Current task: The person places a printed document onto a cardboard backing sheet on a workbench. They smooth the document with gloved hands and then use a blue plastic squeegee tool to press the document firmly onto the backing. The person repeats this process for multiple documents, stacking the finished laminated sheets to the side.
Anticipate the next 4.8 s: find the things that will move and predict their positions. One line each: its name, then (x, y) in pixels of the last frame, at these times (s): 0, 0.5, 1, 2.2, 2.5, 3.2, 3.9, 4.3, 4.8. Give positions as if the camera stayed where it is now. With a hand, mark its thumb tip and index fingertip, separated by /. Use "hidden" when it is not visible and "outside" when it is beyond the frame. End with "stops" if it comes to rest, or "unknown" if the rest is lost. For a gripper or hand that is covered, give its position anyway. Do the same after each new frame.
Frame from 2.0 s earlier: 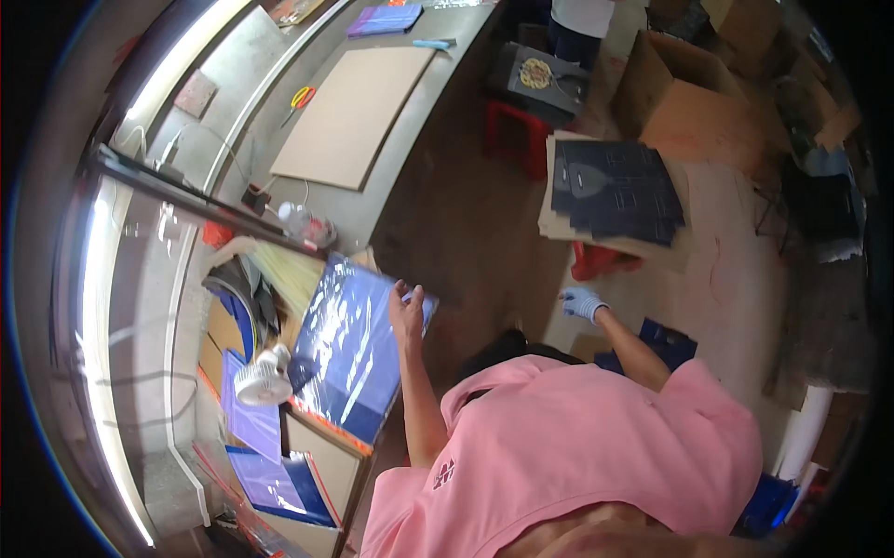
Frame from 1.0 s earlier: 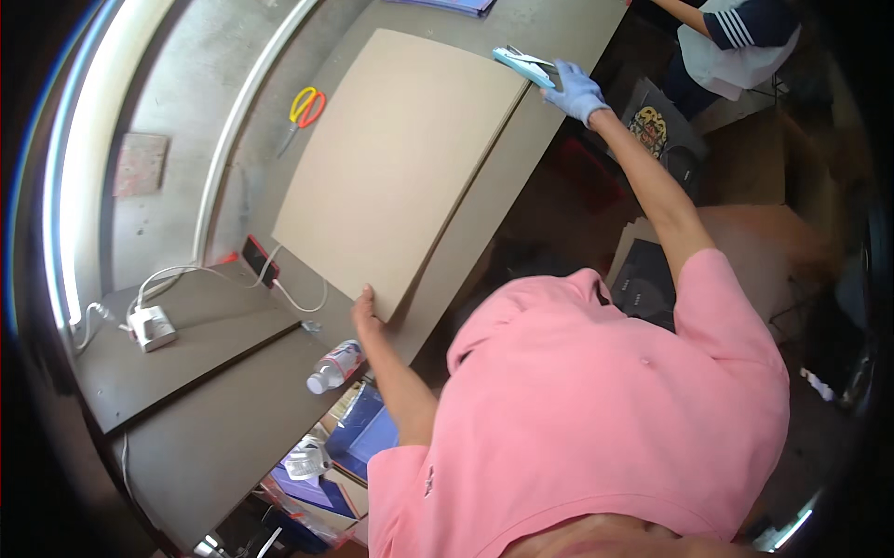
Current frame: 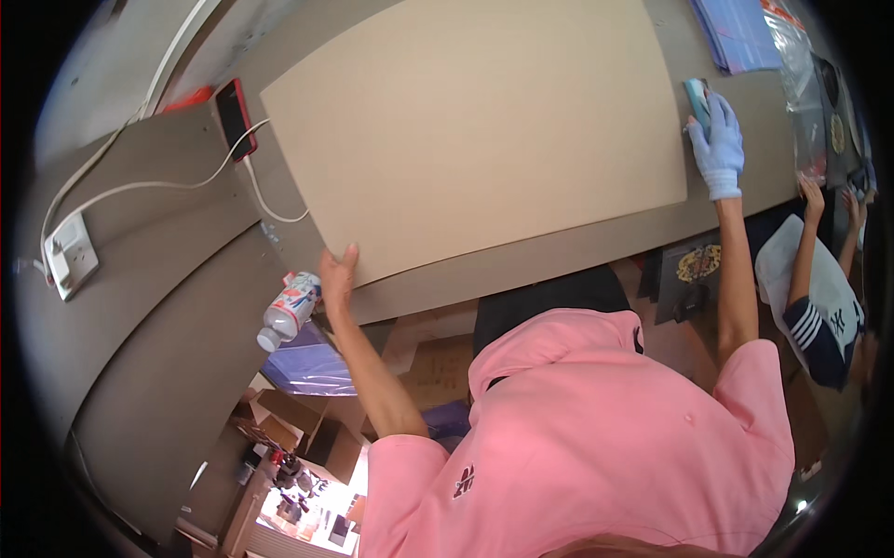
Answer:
light blue plier stapler: (698, 105) (702, 125) stops
dark shirt-print paper sheet with tan back: (482, 126) (469, 138) (456, 140) (497, 112) (513, 116) (544, 104) (536, 96) (550, 97) (528, 120)
left hand: (355, 244)/(345, 238) (362, 241)/(338, 233) (352, 236)/(322, 232) (504, 124)/(467, 83) (508, 128)/(485, 90) (494, 186)/(435, 169) (485, 176)/(428, 164) (484, 175)/(426, 163) (471, 290)/(478, 279)
right hand: (694, 119)/(710, 90) (616, 126)/(626, 98) (536, 142)/(538, 109) (499, 121)/(491, 87) (365, 99)/(346, 67) (381, 88)/(361, 58) (402, 159)/(370, 102) (348, 27)/outside (416, 192)/(387, 166)

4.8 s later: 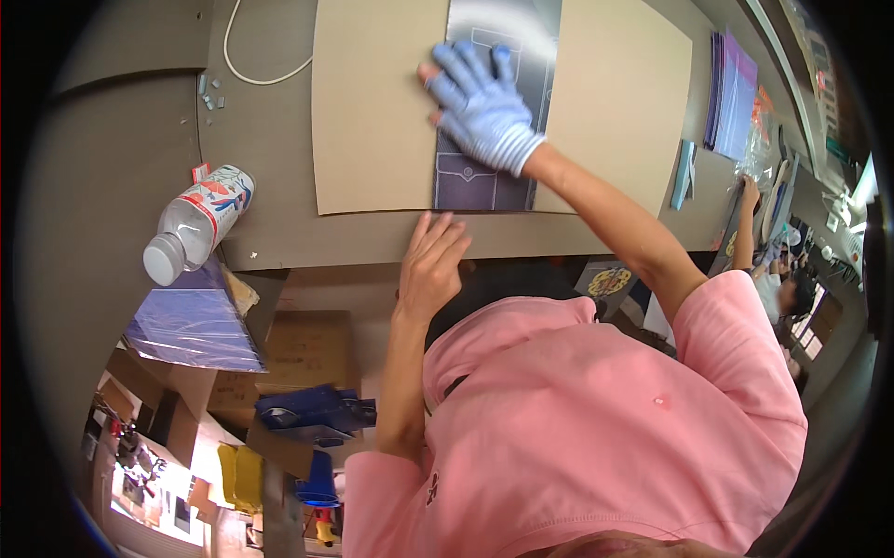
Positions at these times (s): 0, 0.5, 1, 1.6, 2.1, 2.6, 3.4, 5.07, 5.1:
dark shirt-print paper sheet with tan back: (553, 105) (577, 86) (558, 80) (547, 76) (555, 89) (535, 83) (517, 82) (532, 76) (535, 76)
left hand: (449, 250)/(464, 238) (510, 74)/(498, 13) (492, 105)/(497, 52) (496, 109)/(499, 54) (499, 108)/(504, 55) (499, 116)/(502, 61) (501, 117)/(518, 78) (540, 78)/(550, 40) (556, 72)/(563, 29)
right hand: (434, 114)/(423, 69) (522, 193)/(530, 149) (630, 132)/(653, 135) (636, 127)/(661, 133) (667, 131)/(665, 134) (606, 117)/(632, 65) (556, 93)/(577, 60) (535, 89)/(557, 58) (535, 90)/(557, 58)

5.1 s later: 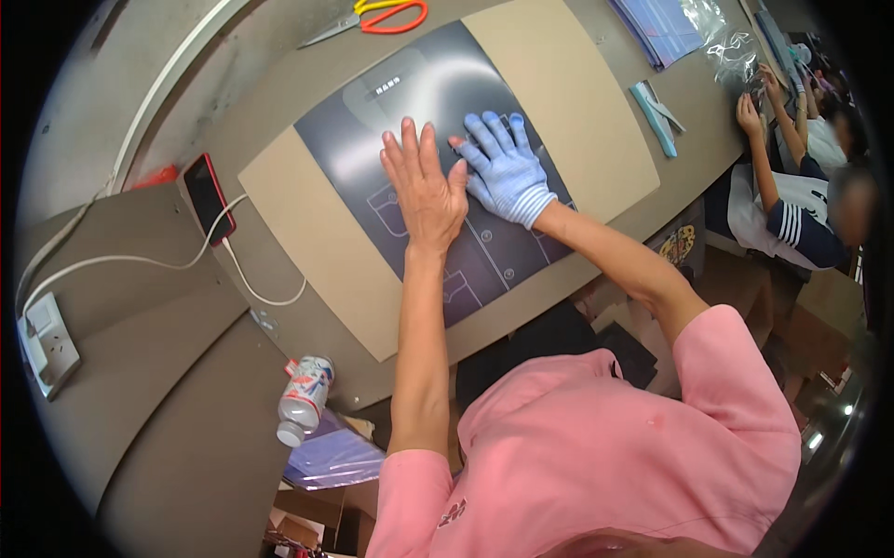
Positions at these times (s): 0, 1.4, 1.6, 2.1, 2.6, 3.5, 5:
light blue plier stapler: (655, 117) (655, 117) (655, 117) (655, 117) (655, 117) (651, 112) (574, 278)
dark shirt-print paper sheet with tan back: (448, 174) (454, 170) (449, 169) (447, 180) (461, 182) (456, 196) (497, 190)
right hand: (464, 176)/(457, 138) (518, 206)/(493, 165) (456, 98)/(435, 59) (456, 78)/(449, 40) (595, 254)/(603, 228) (647, 144)/(664, 108) (567, 298)/(566, 297)

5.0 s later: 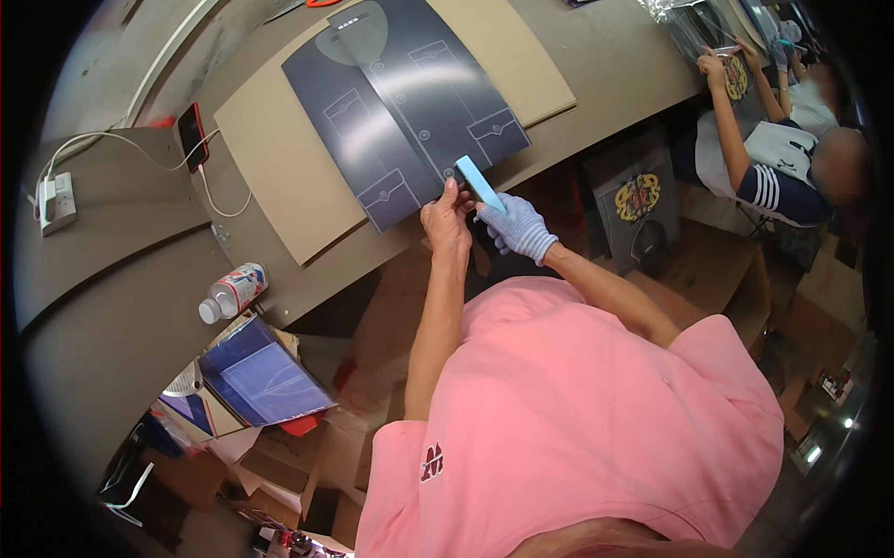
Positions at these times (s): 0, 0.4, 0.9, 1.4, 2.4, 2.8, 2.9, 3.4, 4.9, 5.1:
light blue plier stapler: (479, 187) (456, 192) (452, 210) (497, 64) (501, 74) (501, 74) (501, 74) (507, 76) (486, 183) (450, 200)
dark shirt-print paper sheet with tan back: (405, 112) (421, 101) (420, 105) (378, 165) (359, 128) (369, 121) (367, 121) (373, 115) (400, 89) (404, 90)
left hand: (450, 178)/(452, 182) (431, 187)/(438, 193) (408, 199)/(411, 201) (346, 260)/(309, 238) (370, 227)/(374, 237) (399, 203)/(404, 211) (399, 205)/(399, 212) (406, 197)/(397, 198) (390, 196)/(381, 200) (403, 197)/(399, 199)
right hand: (476, 210)/(484, 217) (456, 214)/(463, 220) (456, 241)/(474, 249) (494, 84)/(517, 53) (434, 174)/(432, 172) (433, 213)/(414, 196) (460, 179)/(443, 152) (513, 107)/(528, 81) (480, 214)/(487, 204) (445, 233)/(461, 217)

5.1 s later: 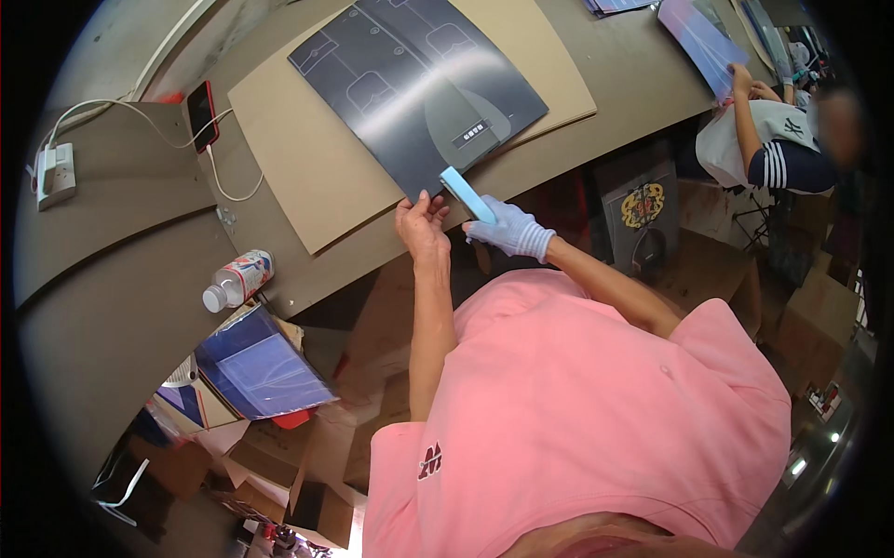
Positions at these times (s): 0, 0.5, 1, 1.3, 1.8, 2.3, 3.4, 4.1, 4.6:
light blue plier stapler: (468, 197) (467, 203) (458, 193) (542, 168) (550, 65) hidden (525, 44) (587, 77) (594, 85)
dark shirt-print paper sheet with tan back: (419, 84) (420, 87) (423, 86) (399, 102) (361, 111) (512, 106) (568, 353) hidden hidden
dark shirt-print paper sheet with tan back: (321, 153) (321, 153) (321, 153) (321, 153) (321, 153) (321, 153) (321, 153) (411, 90) (391, 95)
left hand: (422, 190)/(416, 193) (424, 193)/(413, 195) (430, 194)/(416, 195) (371, 199)/(364, 189) (314, 201)/(321, 186) (466, 121)/(462, 87) (297, 127)/(273, 121) (300, 202)/(268, 211) (308, 198)/(281, 203)
right hand: (463, 229)/(477, 214) (462, 235)/(478, 218) (453, 222)/(466, 220) (534, 192)/(548, 183) (562, 76)/(585, 73) (620, 179)/(583, 170) (536, 390)/(528, 396) (593, 110)/(593, 78) (457, 125)/(452, 92)

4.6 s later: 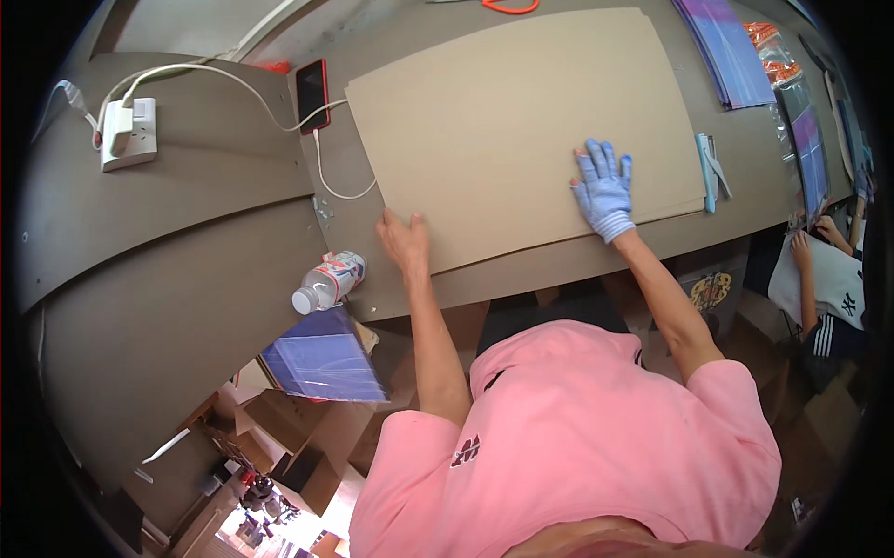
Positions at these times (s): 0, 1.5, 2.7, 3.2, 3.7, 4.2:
dark shirt-print paper sheet with tan back: (524, 139) (559, 138) (585, 138) (575, 111) (588, 127) (580, 132)
left hand: (415, 215)/(384, 210) (488, 128)/(431, 92) (582, 258)/(553, 224) (535, 189)/(490, 172) (540, 196)/(495, 180) (517, 245)/(518, 232)
right hand: (575, 183)/(579, 150) (544, 189)/(536, 162) (443, 94)/(427, 73) (468, 155)/(442, 107) (433, 77)/(420, 40) (467, 179)/(442, 150)

